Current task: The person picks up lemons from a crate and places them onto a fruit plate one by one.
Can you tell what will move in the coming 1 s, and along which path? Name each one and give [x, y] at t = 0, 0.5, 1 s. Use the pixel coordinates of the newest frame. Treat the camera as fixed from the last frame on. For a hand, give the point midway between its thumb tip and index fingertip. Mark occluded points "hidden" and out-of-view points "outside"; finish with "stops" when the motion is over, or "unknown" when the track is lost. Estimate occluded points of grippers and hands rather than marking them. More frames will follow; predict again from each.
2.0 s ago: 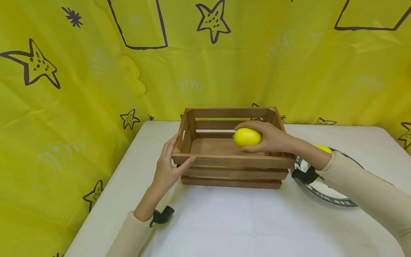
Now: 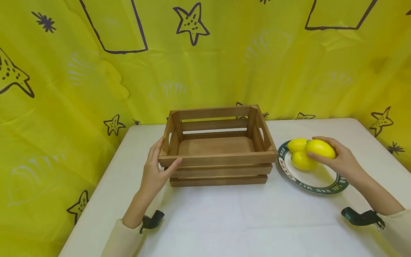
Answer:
right hand: [315, 146] [324, 146] [323, 149]

